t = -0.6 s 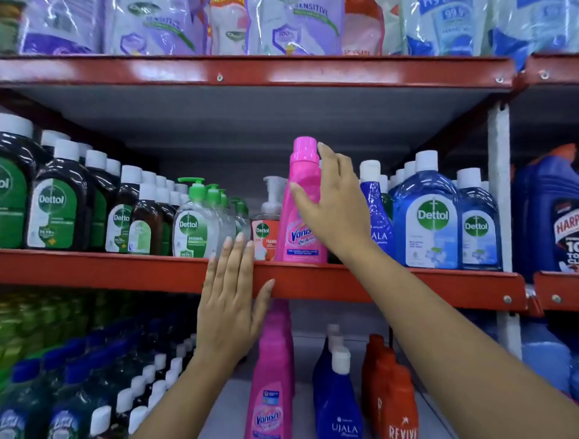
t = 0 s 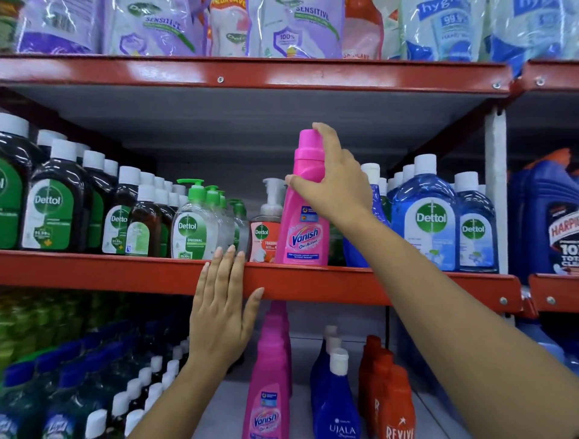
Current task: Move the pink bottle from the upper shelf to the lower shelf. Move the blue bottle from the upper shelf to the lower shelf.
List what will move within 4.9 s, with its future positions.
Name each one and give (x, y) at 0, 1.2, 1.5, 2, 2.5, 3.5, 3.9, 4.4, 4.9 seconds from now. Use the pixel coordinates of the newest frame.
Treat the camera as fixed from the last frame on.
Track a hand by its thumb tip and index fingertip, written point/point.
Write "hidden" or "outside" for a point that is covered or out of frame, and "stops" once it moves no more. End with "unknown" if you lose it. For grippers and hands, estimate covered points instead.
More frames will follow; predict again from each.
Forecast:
pink Vanish bottle: (305, 206) (306, 342) (289, 386) (273, 412) stops
blue Ujala bottle: (375, 213) (375, 213) (375, 213) (375, 213) (375, 213) (364, 226) (373, 218) (387, 250) (361, 387)
left hand: (258, 283)/(236, 252) (261, 285)/(242, 256) (258, 282)/(239, 253) (258, 282)/(239, 252) (261, 282)/(241, 252) (283, 280)/(261, 250) (283, 280)/(261, 250) stops
right hand: (289, 172)/(319, 121) (289, 303)/(332, 244) (272, 362)/(305, 312) (257, 380)/(282, 334) (278, 390)/(305, 343) (356, 189)/(374, 152) (377, 177)/(395, 142) (398, 199)/(426, 161) (360, 344)/(377, 307)

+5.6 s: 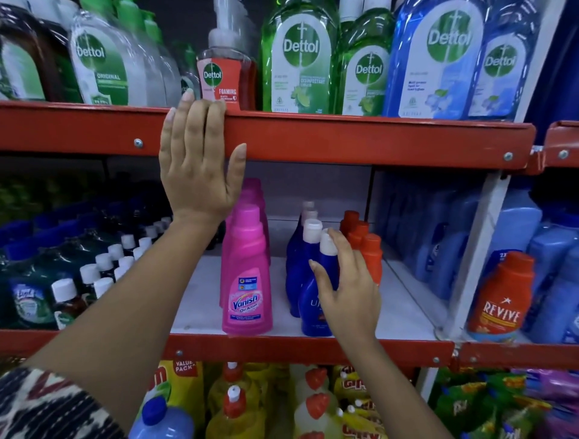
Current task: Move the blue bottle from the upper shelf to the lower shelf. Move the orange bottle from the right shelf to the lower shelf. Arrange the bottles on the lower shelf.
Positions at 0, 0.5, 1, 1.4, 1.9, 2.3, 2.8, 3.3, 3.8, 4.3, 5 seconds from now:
orange Revive bottle: (503, 299) (503, 299) (492, 293) (493, 283) (389, 280) (376, 294) (383, 292) stops
left hand: (234, 135)/(206, 96) (232, 135)/(205, 95) (231, 135)/(205, 94) (230, 135)/(204, 94) (231, 135)/(203, 95) (234, 134)/(206, 95) (260, 258)/(236, 219) (211, 299)/(227, 278) (185, 290)/(219, 273) (220, 304)/(243, 297) (282, 293)/(296, 277)
right hand: (315, 262)/(330, 233) (416, 279)/(444, 247) (501, 270)/(523, 249) (491, 275)/(507, 254) (395, 245)/(407, 222) (378, 265)/(388, 245) (315, 299)/(321, 264) (260, 297)/(266, 274) (240, 302)/(257, 281) (296, 300)/(303, 283) (319, 313)/(326, 279)

